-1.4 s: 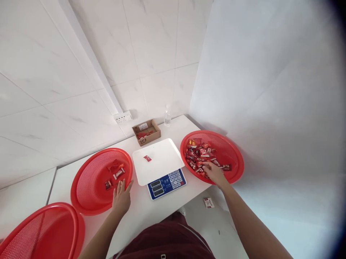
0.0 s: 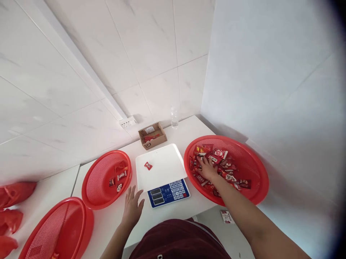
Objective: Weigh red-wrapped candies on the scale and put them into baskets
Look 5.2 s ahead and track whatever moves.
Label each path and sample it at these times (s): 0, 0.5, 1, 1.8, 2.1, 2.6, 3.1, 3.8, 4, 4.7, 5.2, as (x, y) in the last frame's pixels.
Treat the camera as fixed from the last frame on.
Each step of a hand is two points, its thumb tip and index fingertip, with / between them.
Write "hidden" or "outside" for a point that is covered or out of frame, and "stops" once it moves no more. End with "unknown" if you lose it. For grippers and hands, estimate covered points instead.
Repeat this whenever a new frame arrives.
dark red candy packet: hidden hidden hidden (150, 200) (150, 180) (155, 169) stops
handful of red-wrapped candies: hidden hidden hidden (166, 216) (162, 220) (151, 222) (147, 218) (147, 213) (147, 212) (141, 217) (135, 218)
left hand: (140, 199)/(142, 191) (145, 202)/(147, 195) (154, 200)/(156, 192) (145, 195)/(150, 196) (140, 180)/(143, 181) (147, 208)/(149, 208) (141, 204)/(142, 204) (141, 196)/(145, 200) (142, 199)/(146, 202) (143, 219)/(140, 223) (136, 225)/(134, 225)
right hand: (197, 167)/(197, 158) (206, 163)/(201, 156) unknown

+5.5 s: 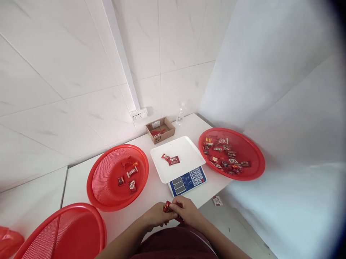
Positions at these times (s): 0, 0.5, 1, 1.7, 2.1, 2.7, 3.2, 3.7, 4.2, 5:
handful of red-wrapped candies: (171, 209) (179, 212) (199, 203) (191, 182) (202, 184) (195, 179) (196, 179) (201, 178) (190, 183) (172, 177)
dark red-wrapped candy: hidden (172, 207) (173, 167) stops
few dark red candy packets: hidden hidden hidden hidden hidden hidden hidden hidden (235, 161) (209, 181)
left hand: (181, 214)/(176, 221) (186, 209)/(183, 218) (180, 172)/(171, 169) (188, 172)/(196, 179) (196, 171)/(202, 178) (191, 172)/(197, 174) (191, 171)/(198, 174) (196, 171)/(203, 173) (184, 175)/(192, 178) (169, 170)/(173, 171)
right hand: (171, 205)/(174, 211) (176, 205)/(176, 209) (191, 187)/(190, 190) (188, 177)/(182, 168) (206, 171)/(193, 161) unknown

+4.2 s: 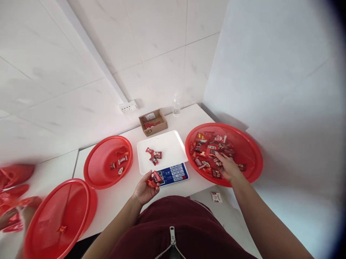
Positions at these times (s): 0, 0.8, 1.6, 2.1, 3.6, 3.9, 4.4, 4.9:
handful of red-wrapped candies: (154, 179) (142, 170) (140, 162) (142, 174) (147, 201) (141, 195) (134, 195) (136, 197)
few dark red candy packets: (218, 163) (190, 176) (196, 183) (194, 183) (173, 191) (178, 170) (175, 154) (175, 154)
left hand: (152, 171)/(157, 175) (140, 164)/(144, 165) (138, 156)/(141, 158) (138, 168)/(143, 167) (155, 184)/(155, 188) (142, 183)/(144, 188) (136, 184)/(138, 188) (135, 189)/(139, 194)
right hand: (212, 154)/(213, 152) (177, 174)/(178, 172) (185, 180)/(186, 177) (183, 179)/(184, 177) (152, 187)/(153, 183) (163, 167)/(165, 163) (166, 187)/(168, 183) (168, 217)/(167, 214)

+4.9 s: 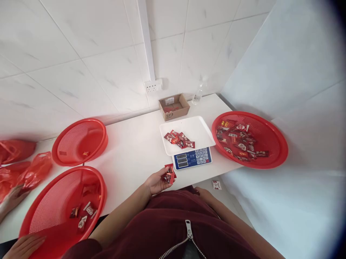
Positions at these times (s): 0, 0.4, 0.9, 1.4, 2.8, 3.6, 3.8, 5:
red plastic mesh basket: (80, 142) (80, 142) (80, 142) (131, 128) (137, 141) stops
handful of red-wrapped candies: (169, 174) (167, 174) (179, 176) (182, 180) (211, 172) (212, 170) (214, 171) (213, 173)
few dark red candy packets: (189, 144) (189, 144) (189, 144) (189, 144) (189, 144) (189, 144) (189, 144) (190, 137)
small pile of red-wrapped candies: (175, 138) (175, 138) (175, 138) (175, 138) (179, 132) (177, 129) (176, 130) (127, 148)
left hand: (167, 167)/(172, 171) (168, 177)/(168, 168) (180, 184)/(177, 168) (141, 153)/(136, 144) (190, 137)/(189, 134) (188, 134)/(185, 128) (184, 130)/(183, 128) (203, 144)/(202, 131)
right hand: (193, 196)/(191, 194) (181, 180)/(178, 177) (175, 178)/(174, 165) (178, 176)/(178, 170) (207, 167)/(206, 164) stops

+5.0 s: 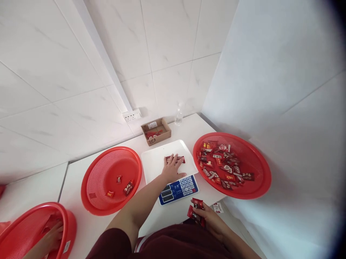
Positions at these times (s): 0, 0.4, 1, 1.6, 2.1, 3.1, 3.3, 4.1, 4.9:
red plastic mesh basket: (112, 180) (112, 180) (113, 179) (103, 178) (93, 178) stops
handful of red-wrapped candies: (197, 212) (198, 209) (187, 206) (171, 220) (170, 216) (182, 192) (181, 191) (194, 192) (194, 198)
handful of red and white candy packets: hidden hidden hidden hidden hidden hidden hidden (232, 159) (216, 176)
left hand: (185, 174)/(183, 158) (179, 161)/(176, 160) (133, 174)/(133, 171) (115, 203)/(114, 196) (165, 202)/(170, 199) (179, 181)/(184, 183) (178, 182)/(184, 182) (188, 183)/(195, 182) (189, 188)/(193, 189)
right hand: (191, 207)/(191, 200) (194, 204)/(194, 197) (182, 204)/(182, 197) (165, 216)/(166, 208) (166, 221)/(166, 200) (226, 155)/(226, 150) unknown

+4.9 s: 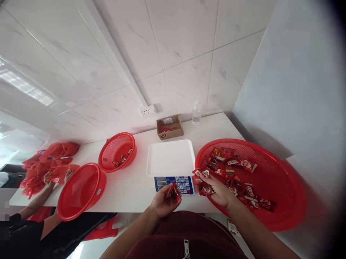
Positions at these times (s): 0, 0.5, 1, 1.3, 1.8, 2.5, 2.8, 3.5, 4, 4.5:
handful of red-wrapped candies: (174, 192) (139, 191) (127, 190) (124, 189) (125, 198) (122, 193) (121, 195) hidden hidden hidden
handful of red and white candy packets: (203, 182) (173, 171) (165, 175) (161, 180) (132, 203) (154, 183) (136, 201) (161, 185) (142, 191) (129, 194)
small red-wrapped candy: hidden (165, 161) (154, 159) stops
slim red-wrapped candy: hidden (165, 160) (154, 162) stops
red and white candy packet: hidden hidden hidden (156, 169) (147, 170) stops
left hand: (173, 183)/(176, 185) (140, 185)/(141, 185) (129, 184)/(129, 184) (126, 184)/(126, 184) (128, 192)/(133, 189) (122, 185)/(126, 185) (119, 193)/(125, 187) (116, 188)/(121, 185) (121, 195)/(129, 195) (126, 191)/(133, 194)
right hand: (198, 175)/(197, 172) (172, 164)/(171, 163) (164, 169)/(164, 167) (160, 172)/(160, 170) (126, 188)/(131, 195) (153, 173)/(153, 172) (131, 187)/(134, 190) (158, 176)/(163, 174) (141, 182)/(144, 176) (128, 191)/(134, 189)

